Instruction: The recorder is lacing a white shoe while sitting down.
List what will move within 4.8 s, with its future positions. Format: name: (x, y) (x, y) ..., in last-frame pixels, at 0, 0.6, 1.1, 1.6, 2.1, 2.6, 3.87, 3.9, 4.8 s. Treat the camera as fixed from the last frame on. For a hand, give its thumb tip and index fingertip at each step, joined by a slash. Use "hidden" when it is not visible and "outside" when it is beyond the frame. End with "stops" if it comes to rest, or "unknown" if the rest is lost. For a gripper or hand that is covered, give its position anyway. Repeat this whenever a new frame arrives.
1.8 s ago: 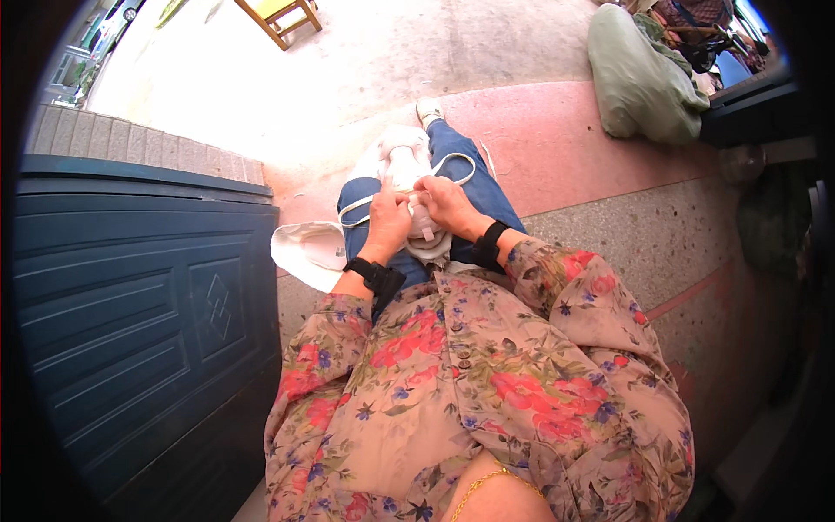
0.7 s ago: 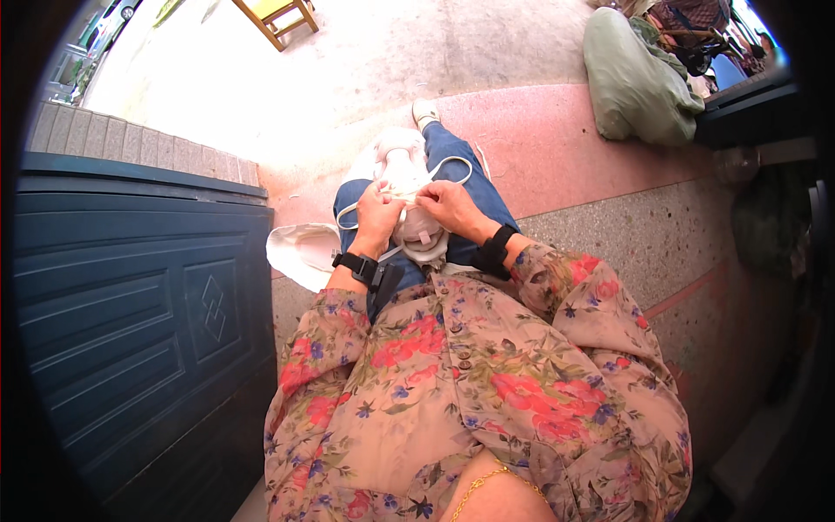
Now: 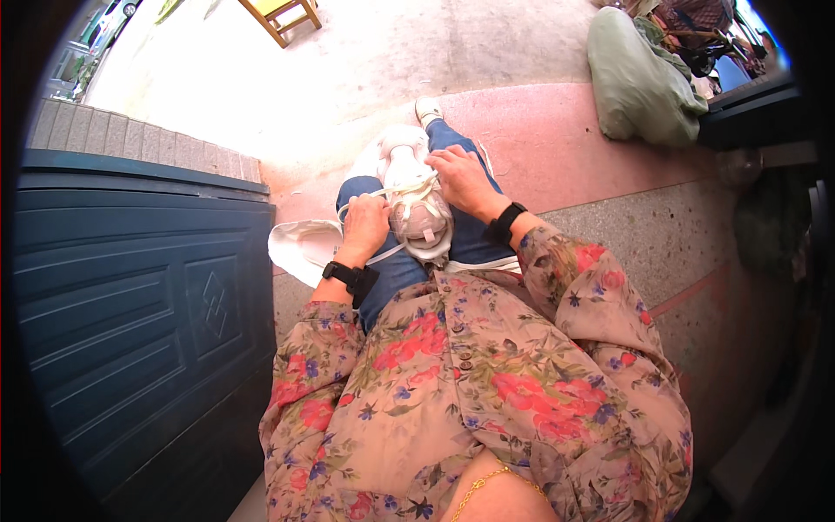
white shoelace: (410, 191) (405, 191) (410, 192) (415, 188) (402, 193) (390, 193) (412, 198) stops
left hand: (390, 208)/(385, 209) (359, 195)/(366, 200) (367, 199)/(366, 191) (398, 204)/(389, 204) (297, 203)/(309, 206) (222, 197)/(233, 200) (375, 187)/(372, 184) (380, 185)/(376, 183) (233, 194)/(237, 197)
right hand: (444, 175)/(430, 164) (447, 161)/(440, 158) (464, 172)/(462, 176) (455, 150)/(451, 148) (448, 157)/(444, 154) (433, 199)/(432, 194) (528, 177)/(518, 179) (534, 175)/(524, 176) (641, 178)/(641, 175)

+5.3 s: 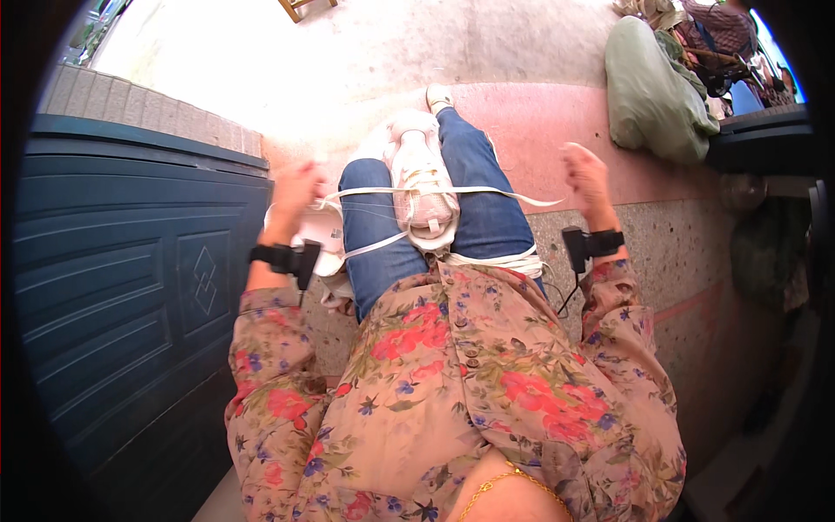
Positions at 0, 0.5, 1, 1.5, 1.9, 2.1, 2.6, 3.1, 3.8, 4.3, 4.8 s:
left hand: (320, 172)/(325, 168) (395, 192)/(388, 190) (405, 188)/(405, 182) (428, 183)/(427, 180) (399, 178)/(394, 176) (394, 193)/(393, 191) (228, 150)/(234, 157) (392, 199)/(391, 202) (397, 198)/(391, 202) (407, 199)/(396, 200) (408, 202)/(399, 204)
right hand: (568, 149)/(561, 148) (437, 179)/(431, 171) (446, 176)/(442, 162) (434, 168)/(426, 163) (434, 181)/(427, 170) (434, 184)/(428, 173) (457, 200)/(457, 197) (462, 189)/(459, 185) (459, 183)/(459, 182) (449, 194)/(460, 193) (453, 191)/(449, 187)

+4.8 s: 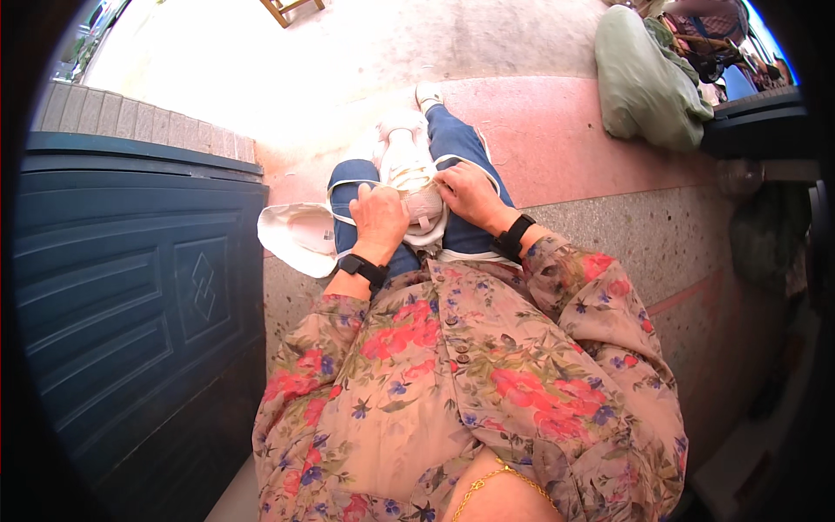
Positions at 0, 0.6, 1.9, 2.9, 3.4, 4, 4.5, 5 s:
white shoelace: (410, 179) (414, 184) (420, 175) (444, 198) (350, 211) (416, 182) (413, 179) (409, 177)
left hand: (398, 201)/(389, 203) (378, 184)/(381, 180) (403, 197)/(395, 195) (433, 170)/(429, 165) (445, 188)/(436, 186) (400, 195)/(395, 191) (388, 195)/(388, 197) (385, 191)/(387, 191)
right hand: (443, 187)/(439, 184) (423, 132)/(421, 129) (604, 51)/(587, 51) (452, 209)/(459, 209) (433, 225)/(450, 218) (428, 202)/(430, 203) (411, 202)/(396, 204) (405, 208)/(408, 203)

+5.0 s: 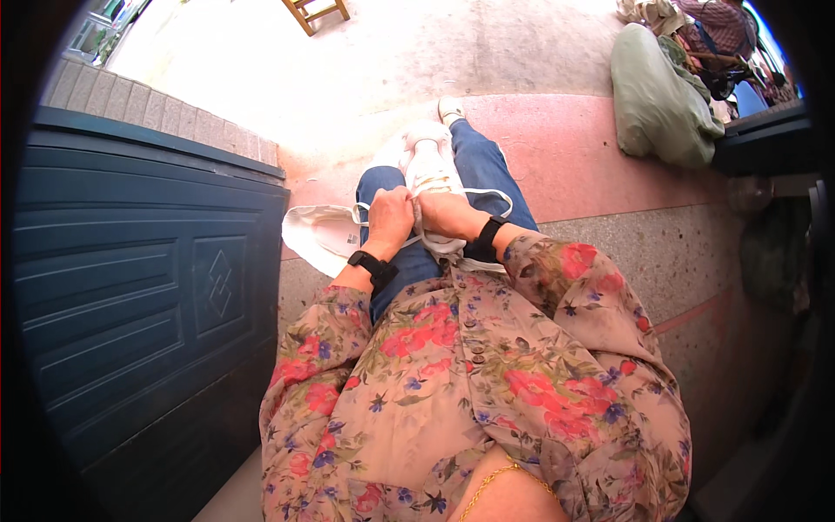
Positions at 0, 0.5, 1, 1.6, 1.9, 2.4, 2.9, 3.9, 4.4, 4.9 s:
white shoe: (433, 191) (441, 200) (445, 215) (437, 199) stops
white shoelace: (431, 187) (442, 193) (458, 159) (436, 198) (438, 198) (436, 197) (437, 196) (437, 191) stops
left hand: (407, 199)/(409, 199) (403, 194)/(401, 188) (481, 198)/(486, 199) (377, 195)/(379, 201) (412, 213)/(412, 214) (409, 211)/(406, 215) (415, 219)/(412, 218) (425, 215)/(424, 207) (419, 225)/(410, 220) (422, 224)/(416, 214)
right hand: (425, 217)/(428, 212) (586, 148)/(580, 160) (489, 114)/(465, 124) (480, 206)/(480, 209) (476, 201)/(478, 204) (472, 204)/(471, 203) (470, 209)/(467, 206) (459, 216)/(461, 217) (430, 260)/(427, 254) (432, 219)/(421, 223)

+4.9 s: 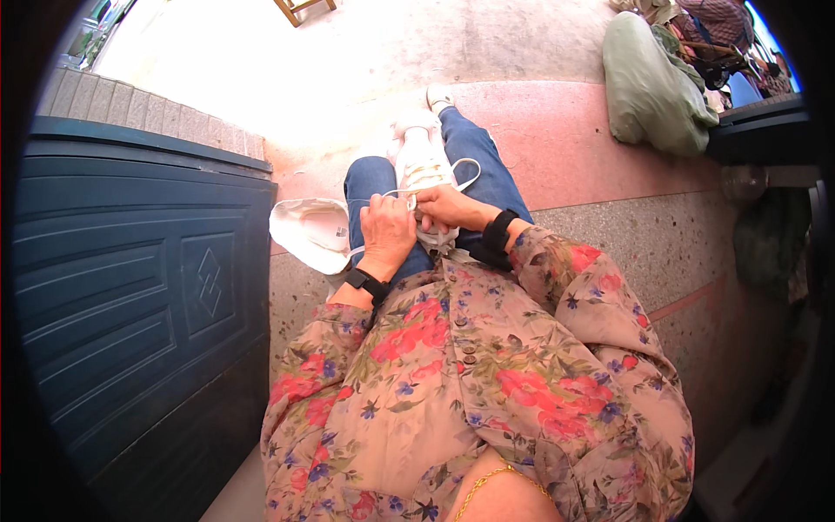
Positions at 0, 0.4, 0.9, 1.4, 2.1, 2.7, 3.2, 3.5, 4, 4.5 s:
white shoe: (425, 183) (423, 180) (423, 180) (432, 190) (424, 189) (407, 177) (407, 177) hidden hidden hidden
white shoelace: (424, 179) (419, 179) (426, 174) (432, 188) (422, 186) (384, 211) (384, 211) hidden hidden hidden
white shoe: (311, 232) (311, 232) (311, 232) (311, 232) (308, 233) (213, 230) (329, 215) (426, 201) (420, 199) (415, 196)
left hand: (411, 215)/(405, 205) (411, 211)/(406, 211) (411, 208)/(405, 201) (281, 223)/(250, 216) (302, 224)/(297, 226) (256, 182)/(228, 149) (324, 216)/(325, 210) (372, 229)/(362, 220) (351, 221)/(355, 235) (344, 231)/(351, 240)
right hand: (422, 209)/(410, 214) (421, 204)/(418, 215) (423, 213)/(425, 211) (496, 209)/(494, 196) (437, 208)/(432, 200) (285, 233)/(287, 216) (365, 179)/(358, 164) (473, 183)/(453, 178) (444, 206)/(430, 220) (442, 206)/(431, 211)

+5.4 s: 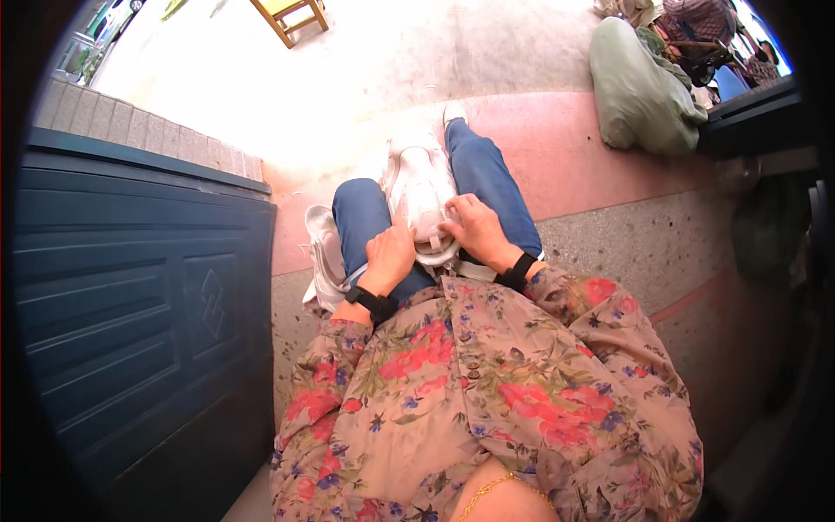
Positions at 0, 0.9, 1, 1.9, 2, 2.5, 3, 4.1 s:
white shoelace: hidden (482, 268) (474, 266) (448, 223) (441, 190) (428, 178) (433, 176) (422, 176)
left hand: (414, 230)/(399, 230) (472, 260)/(469, 256) (463, 249)/(459, 251) (422, 205)/(423, 200) (421, 197)/(422, 192) (421, 187)/(413, 183) (423, 185)/(415, 186) (422, 184)/(411, 179)
right hand: (445, 223)/(451, 206) (487, 247)/(491, 248) (480, 242)/(481, 239) (461, 228)/(461, 233) (455, 191)/(446, 192) (445, 177)/(448, 184) (446, 173)/(449, 175) (439, 177)/(432, 172)

